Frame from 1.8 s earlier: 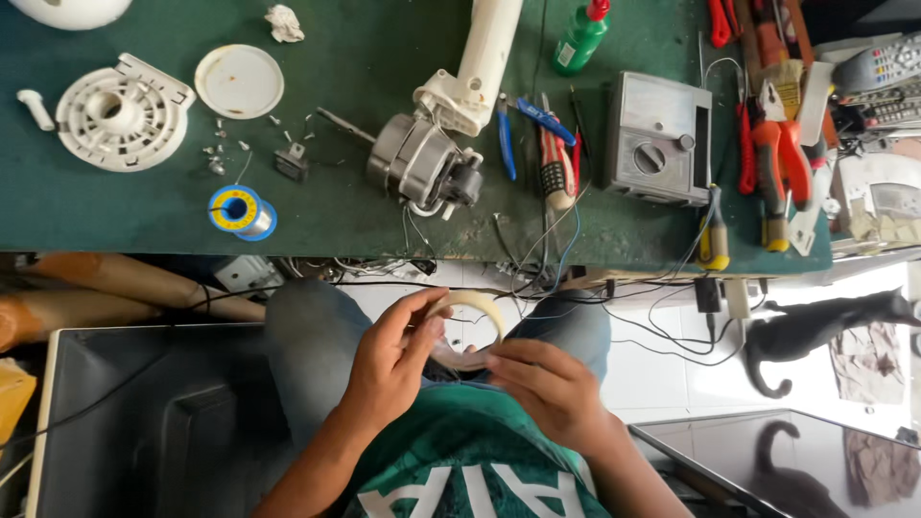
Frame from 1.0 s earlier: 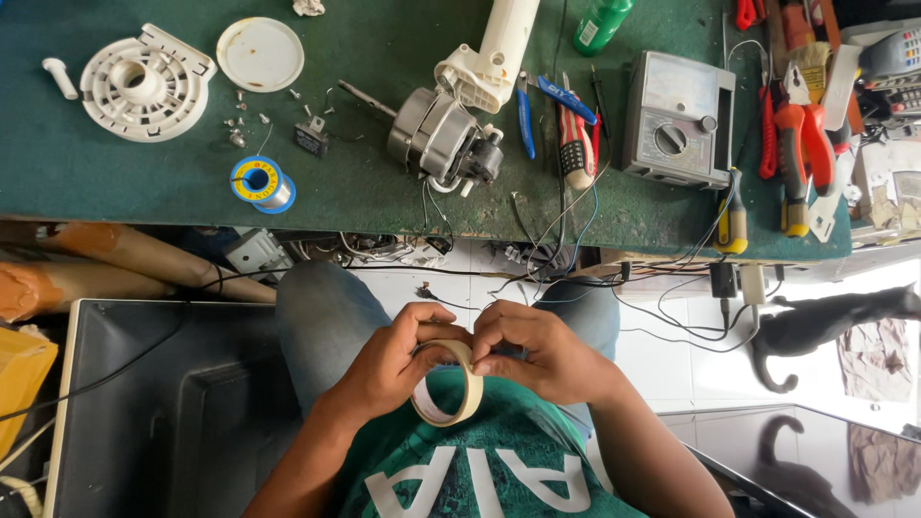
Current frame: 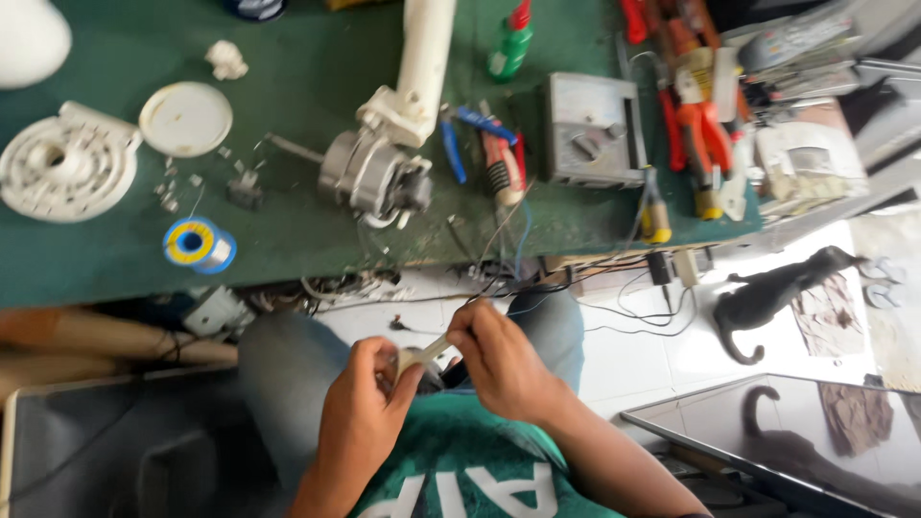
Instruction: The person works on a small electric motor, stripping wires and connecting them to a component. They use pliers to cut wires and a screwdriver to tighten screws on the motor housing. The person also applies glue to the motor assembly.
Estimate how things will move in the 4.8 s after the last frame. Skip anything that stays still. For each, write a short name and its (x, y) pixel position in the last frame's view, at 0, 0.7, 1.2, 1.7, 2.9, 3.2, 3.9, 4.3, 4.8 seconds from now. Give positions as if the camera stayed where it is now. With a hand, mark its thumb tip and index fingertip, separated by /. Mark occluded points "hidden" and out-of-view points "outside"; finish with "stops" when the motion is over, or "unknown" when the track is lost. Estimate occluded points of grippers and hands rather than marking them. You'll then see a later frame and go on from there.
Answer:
roll of masking tape: (409, 368) (359, 361) (354, 371) (346, 392) (368, 370) (291, 343) (30, 258) (14, 266) (14, 266)
red utility knife: (723, 135) (723, 135) (714, 101) (744, 92) (420, 339) (472, 309) (496, 140) (447, 150) (447, 149)
small piece of masking tape: hidden hidden hidden hidden (379, 299) (291, 274) (71, 226) (333, 371) (411, 369)
left hand: (420, 370)/(395, 353) (363, 355)/(375, 353) unknown
right hand: (457, 330)/(458, 338) (613, 193)/(620, 178) (658, 142)/(682, 138) (756, 103)/(746, 119) (433, 351)/(414, 316) (466, 327)/(448, 286) (493, 172)/(501, 130) (448, 162)/(459, 129) (423, 354)/(412, 321)

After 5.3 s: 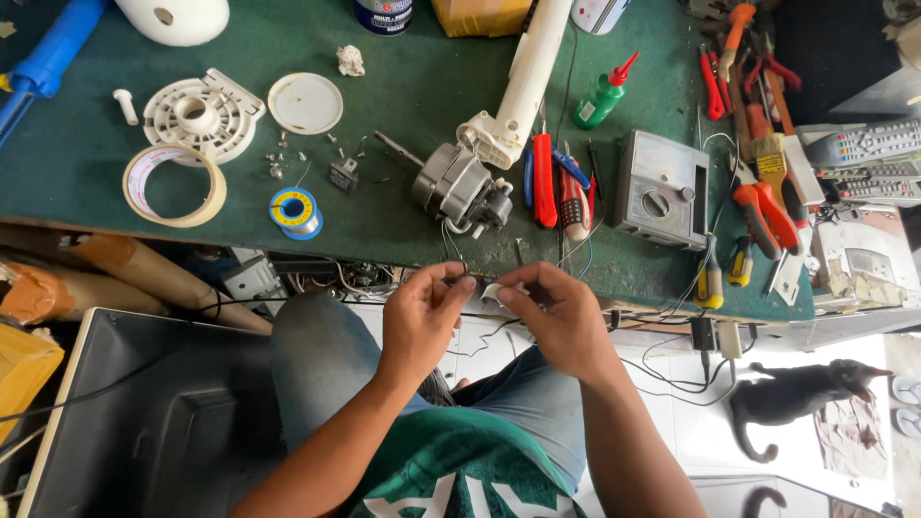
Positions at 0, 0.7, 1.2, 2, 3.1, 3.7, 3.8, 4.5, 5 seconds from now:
silver fan motor with shaft and leads: (459, 186) (451, 193) (456, 231) (465, 231) stops
white plastic fan neck: (530, 75) (537, 75) (523, 98) (527, 105) stops
small piece of masking tape: (492, 292) (438, 164) (478, 216) (451, 313) (446, 316) (451, 308) (447, 310) stops
small black capacitor with wires: (469, 285) (453, 323) (437, 336) (410, 357) hidden hidden hidden hidden (429, 353)
left hand: (468, 287)/(461, 275) (445, 287)/(448, 290) (446, 346)/(445, 317) (441, 338)/(414, 287) (435, 324)/(435, 311) (428, 319)/(431, 309) (428, 322)/(432, 311) (439, 333)/(431, 316) (428, 320)/(427, 297)
right hand: (502, 295)/(502, 280) (447, 148)/(445, 145) (479, 220)/(484, 223) (454, 313)/(455, 308) (443, 313)/(447, 307) (457, 317)/(471, 296) (455, 322)/(463, 315) (446, 306)/(438, 320) (445, 314)/(449, 313)

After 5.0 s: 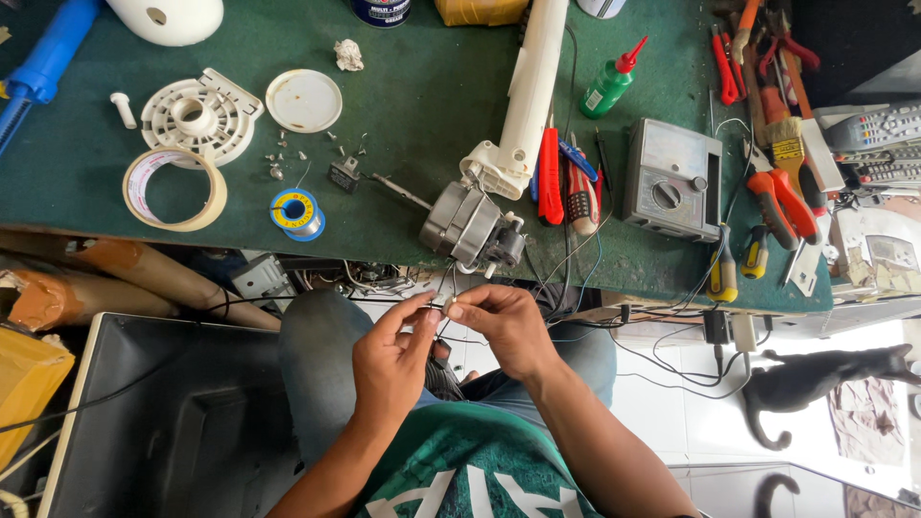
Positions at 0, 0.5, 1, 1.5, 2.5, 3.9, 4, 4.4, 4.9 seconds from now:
small piece of masking tape: (448, 308) (449, 307) (467, 300) (472, 296) (470, 298) (445, 310) (451, 311) (461, 306) (463, 305)
left hand: (434, 317)/(432, 293) (434, 306)/(438, 299) (453, 300)/(448, 279) (473, 304)/(452, 274) (466, 301)/(446, 265) (455, 321)/(413, 263) (456, 324)/(415, 265) (459, 336)/(421, 269) (462, 341)/(426, 277)
right hand: (451, 309)/(455, 308) (438, 323)/(451, 305) (482, 294)/(473, 304) (479, 299)/(471, 312) (477, 294)/(471, 305) (459, 307)/(443, 311) stops

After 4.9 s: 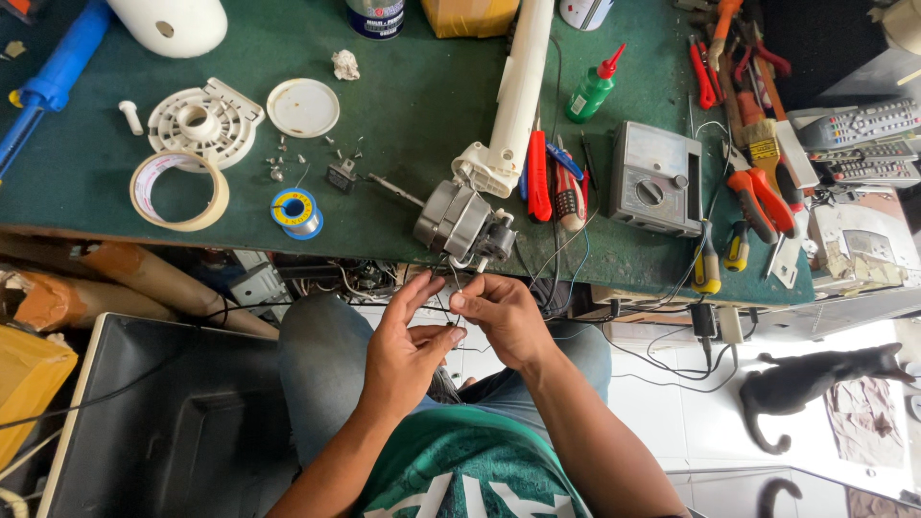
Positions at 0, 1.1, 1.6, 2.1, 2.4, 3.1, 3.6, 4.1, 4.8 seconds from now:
roll of masking tape: (178, 190) (178, 190) (178, 190) (178, 190) (178, 190) (176, 186) (394, 327) (438, 379) (440, 381)
small black capacitor with wires: hidden (451, 310) (449, 334) (431, 336) (433, 333) (441, 317) (445, 308) (450, 299) (450, 299)
left hand: (457, 332)/(421, 272) (430, 297)/(430, 277) (430, 300)/(434, 297) (421, 295)/(431, 298) (427, 300)/(431, 296) (207, 222)/(183, 189) (373, 374)/(372, 366) (435, 415)/(432, 403) (451, 370)/(457, 355)
right hand: (449, 300)/(452, 299) (449, 293)/(446, 298) (448, 289)/(448, 291) (453, 293)/(454, 298) (451, 291)/(453, 294) (462, 316)/(460, 298) (480, 377)/(487, 322) (460, 371)/(467, 372) (455, 349)/(460, 352)

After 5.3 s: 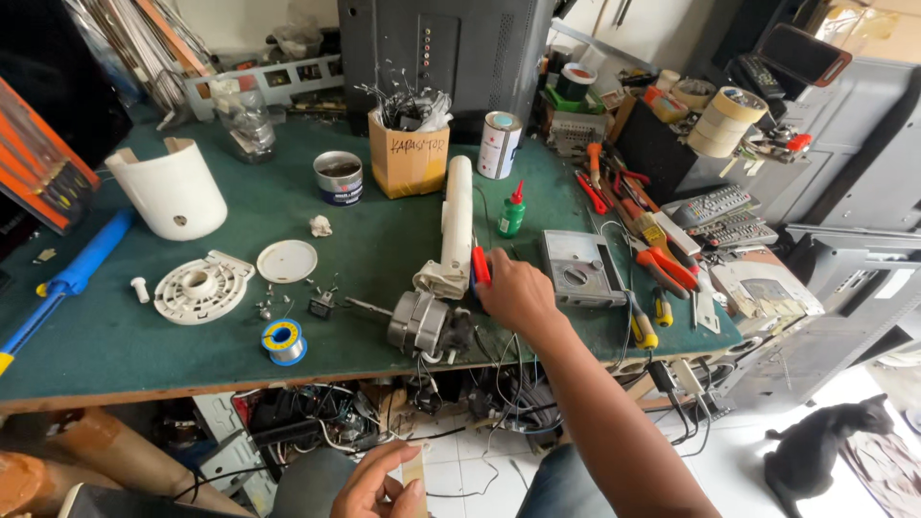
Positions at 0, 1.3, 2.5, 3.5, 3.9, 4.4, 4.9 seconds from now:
roll of masking tape: (409, 482) (399, 477) (203, 336) (192, 340) stops
red utility knife: (481, 268) (461, 461) (522, 271) stops
small piece of masking tape: (413, 463) (399, 433) hidden (471, 443) (428, 428) (416, 413) (414, 412)
left hand: (419, 481)/(415, 449) (418, 484)/(403, 433) (221, 325)/(192, 308) (417, 424)/(412, 399) (405, 433)/(405, 424) (405, 430)/(405, 415) (404, 432)/(404, 415)
right hand: (484, 288)/(494, 263) (461, 489)/(444, 434) (533, 279)/(540, 260) (473, 452)/(473, 448) (436, 427)/(433, 429) (421, 407)/(425, 418) (415, 407)/(422, 418)

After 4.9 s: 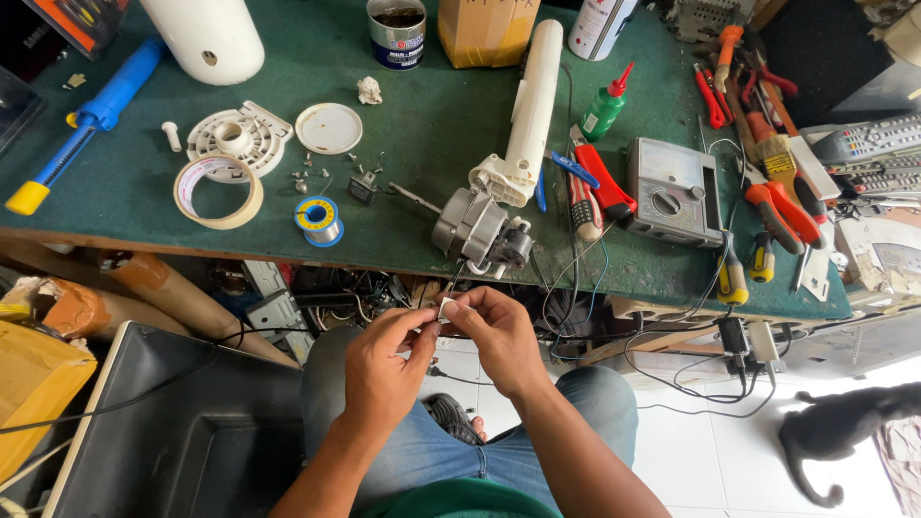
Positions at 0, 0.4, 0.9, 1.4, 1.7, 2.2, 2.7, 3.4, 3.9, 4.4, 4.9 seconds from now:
small black capacitor with wires: hidden hidden (428, 359) (433, 363) (436, 366) (440, 370) hidden hidden hidden (442, 367) (449, 378)
left hand: (433, 327)/(435, 311) (438, 328)/(443, 309) (434, 327)/(443, 305) (433, 332)/(436, 311) (440, 338)/(442, 319) (442, 336)/(442, 331) (442, 337)/(439, 325) (435, 336)/(442, 311) (441, 336)/(443, 323) (449, 332)/(452, 331) (447, 331)/(460, 335)
right hand: (448, 304)/(454, 316) (449, 303)/(454, 314) (448, 306)/(448, 310) (445, 306)/(450, 310) (449, 308)/(439, 321) (448, 314)/(444, 315) (465, 315)/(450, 307) (453, 306)/(470, 317) (458, 305)/(455, 315) (454, 305)/(439, 301) (452, 310)/(456, 313)

